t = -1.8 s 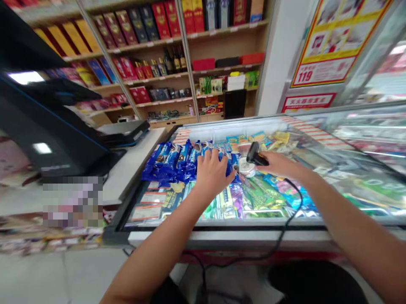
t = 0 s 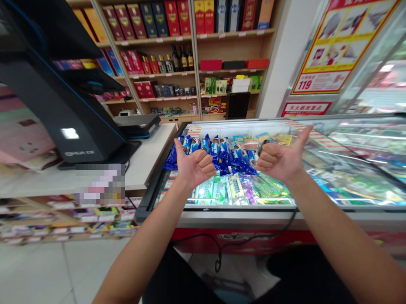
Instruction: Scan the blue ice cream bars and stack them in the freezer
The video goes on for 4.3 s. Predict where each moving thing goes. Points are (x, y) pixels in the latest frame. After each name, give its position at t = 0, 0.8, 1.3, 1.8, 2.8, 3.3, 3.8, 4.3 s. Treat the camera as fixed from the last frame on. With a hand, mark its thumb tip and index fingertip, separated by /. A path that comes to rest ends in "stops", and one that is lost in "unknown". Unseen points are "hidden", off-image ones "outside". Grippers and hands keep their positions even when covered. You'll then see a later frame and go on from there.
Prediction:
black handheld barcode scanner: (261, 150) (261, 150) (261, 150) (267, 151) (220, 146) (226, 154) stops
blue ice cream bar: (246, 159) (234, 153) (230, 149) (240, 147) (241, 150) (254, 141) (252, 138) (252, 136)
blue ice cream bar: (236, 158) (227, 156) (223, 152) (232, 149) (232, 149) hidden hidden hidden
left hand: (182, 139)/(199, 161) (192, 154)/(181, 143) (193, 150)/(181, 137) (231, 174)/(233, 174) (222, 153)/(222, 159) (227, 158)/(227, 165) (228, 161)/(230, 167) (229, 160)/(229, 168)
right hand: (309, 123)/(280, 154) (226, 158)/(236, 146) (223, 149)/(233, 141) (268, 160)/(271, 158) (240, 148)/(243, 149) (253, 139)/(254, 138) (247, 140)/(245, 140) (250, 133)/(247, 140)

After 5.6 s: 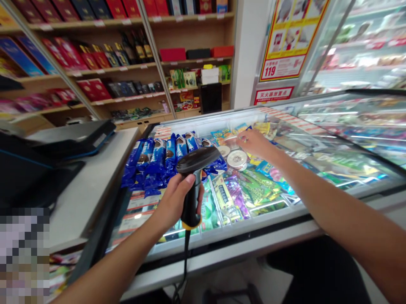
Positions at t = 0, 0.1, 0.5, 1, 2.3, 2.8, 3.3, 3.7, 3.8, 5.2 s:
blue ice cream bar: (246, 132) (265, 138) stops
blue ice cream bar: hidden hidden (217, 162) (233, 146) (258, 132) (260, 140) stops
blue ice cream bar: hidden hidden hidden (226, 168) (226, 168) (223, 156) (227, 156) (232, 151) (246, 142) (255, 140)
left hand: (197, 172)/(205, 178) (195, 171)/(203, 174) (196, 171)/(199, 182) (198, 174)/(199, 184) (201, 175)/(202, 184) (198, 172)/(198, 180) (206, 175)/(202, 185) (204, 174)/(202, 183) (204, 173)/(202, 182) (197, 170)/(197, 178)
right hand: (235, 143)/(235, 143) (220, 152)/(222, 154) (219, 164)/(215, 160) (245, 152)/(235, 143) (253, 136)/(264, 128) (227, 166)/(224, 157) (237, 163)/(228, 154) (243, 158)/(233, 146) (247, 150)/(250, 144) (228, 154)/(221, 150)

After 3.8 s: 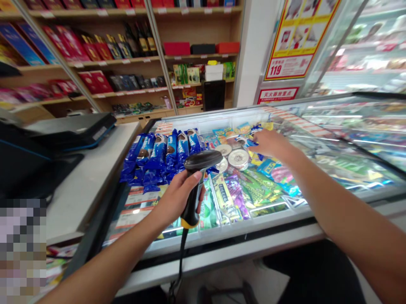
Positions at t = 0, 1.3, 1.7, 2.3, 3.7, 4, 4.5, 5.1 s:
black handheld barcode scanner: (197, 179) (193, 177) (201, 184) (207, 188) (196, 178) (198, 179) (197, 179) (193, 176)
blue ice cream bar: (249, 141) (260, 140) stops
blue ice cream bar: hidden (226, 151) (231, 152) (235, 150) (253, 142) stops
blue ice cream bar: hidden (204, 146) (204, 146) (204, 146) (226, 150) (231, 153) (246, 140) (249, 143)
blue ice cream bar: hidden hidden hidden hidden hidden hidden (215, 171) (221, 158)
left hand: (205, 171)/(202, 180) (199, 168)/(198, 176) (210, 177)/(204, 186) (216, 185)/(209, 196) (204, 171)/(201, 179) (209, 174)/(202, 183) (206, 172)/(202, 182) (200, 167)/(198, 176)
right hand: (249, 149)/(253, 144) (230, 153)/(223, 148) (234, 162)/(230, 148) (241, 160)/(232, 147) (233, 157)/(222, 146) (239, 160)/(224, 148) (245, 147)/(245, 135) (221, 166)/(214, 155)

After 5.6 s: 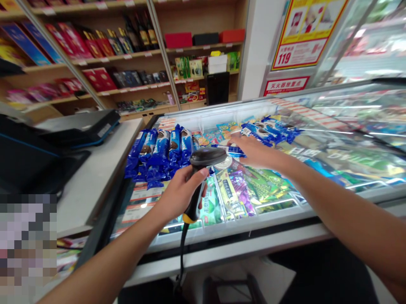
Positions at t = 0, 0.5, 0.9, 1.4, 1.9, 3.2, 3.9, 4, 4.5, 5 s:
black handheld barcode scanner: (200, 176) (191, 168) (190, 166) (196, 173) (198, 173) (191, 170) (187, 166) (186, 165) (186, 165) (195, 172)
blue ice cream bar: (232, 151) (241, 135) (257, 140) stops
blue ice cream bar: hidden (204, 164) (206, 161) (228, 149) (230, 145) (236, 147) stops
blue ice cream bar: hidden hidden hidden (216, 163) (216, 163) hidden (244, 138) (244, 136) (241, 141) (241, 141)
blue ice cream bar: hidden hidden hidden hidden hidden (199, 166) (199, 166) (199, 166) (208, 161) (224, 156)
left hand: (210, 168)/(204, 180) (195, 159)/(197, 169) (193, 158)/(197, 167) (204, 164)/(201, 174) (207, 166)/(202, 175) (199, 159)/(198, 171) (191, 156)/(194, 166) (189, 155)/(193, 166) (190, 155)/(194, 166) (204, 163)/(201, 177)
right hand: (242, 158)/(226, 145) (241, 144)/(240, 127) (208, 171)/(205, 150) (234, 154)/(226, 144) (236, 150)/(226, 136) unknown

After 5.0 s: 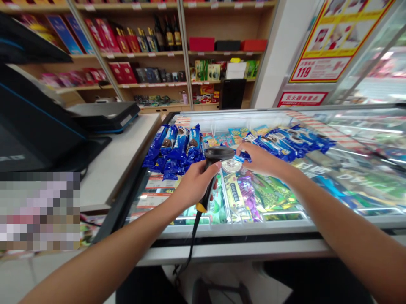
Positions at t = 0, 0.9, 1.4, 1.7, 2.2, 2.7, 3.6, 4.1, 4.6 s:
black handheld barcode scanner: (213, 169) (181, 147) (186, 149) (199, 158) (221, 180) (219, 176) (181, 145) (185, 147) (190, 148)
blue ice cream bar: (195, 144) (195, 145) (215, 150) (232, 159) (248, 151) (248, 152) (238, 156) hidden hidden
blue ice cream bar: hidden hidden hidden hidden (203, 151) (203, 151) (198, 149) (211, 158) (216, 152)
left hand: (222, 162)/(216, 175) (179, 135)/(189, 146) (188, 138)/(193, 150) (206, 149)/(205, 159) (234, 175)/(225, 186) (230, 171)/(222, 181) (182, 131)/(189, 147) (186, 133)/(194, 149) (193, 137)/(197, 151)
right hand: (245, 162)/(236, 157) (186, 151)/(196, 140) (230, 158)/(223, 145) (232, 168)/(233, 163) (244, 171)/(242, 156) (240, 162)/(234, 150) (195, 157)/(200, 154) (217, 156)/(213, 150) (216, 161)/(216, 150)

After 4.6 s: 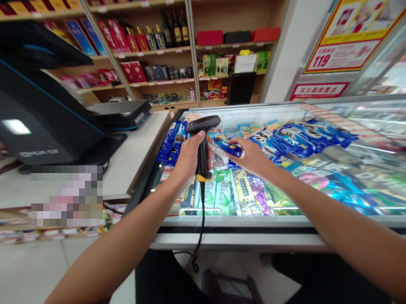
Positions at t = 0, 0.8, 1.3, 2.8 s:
black handheld barcode scanner: (203, 142) (210, 152) (210, 151) (214, 155)
blue ice cream bar: (227, 146) (242, 135) (260, 148) (268, 145)
blue ice cream bar: (205, 145) (205, 145) (205, 145) (236, 150)
left hand: (206, 131)/(209, 145) (217, 141)/(214, 153) (217, 141)/(213, 153) (223, 146)/(217, 161)
right hand: (226, 155)/(227, 145) (245, 136)/(240, 131) (260, 142)/(264, 142) (241, 161)/(233, 149)

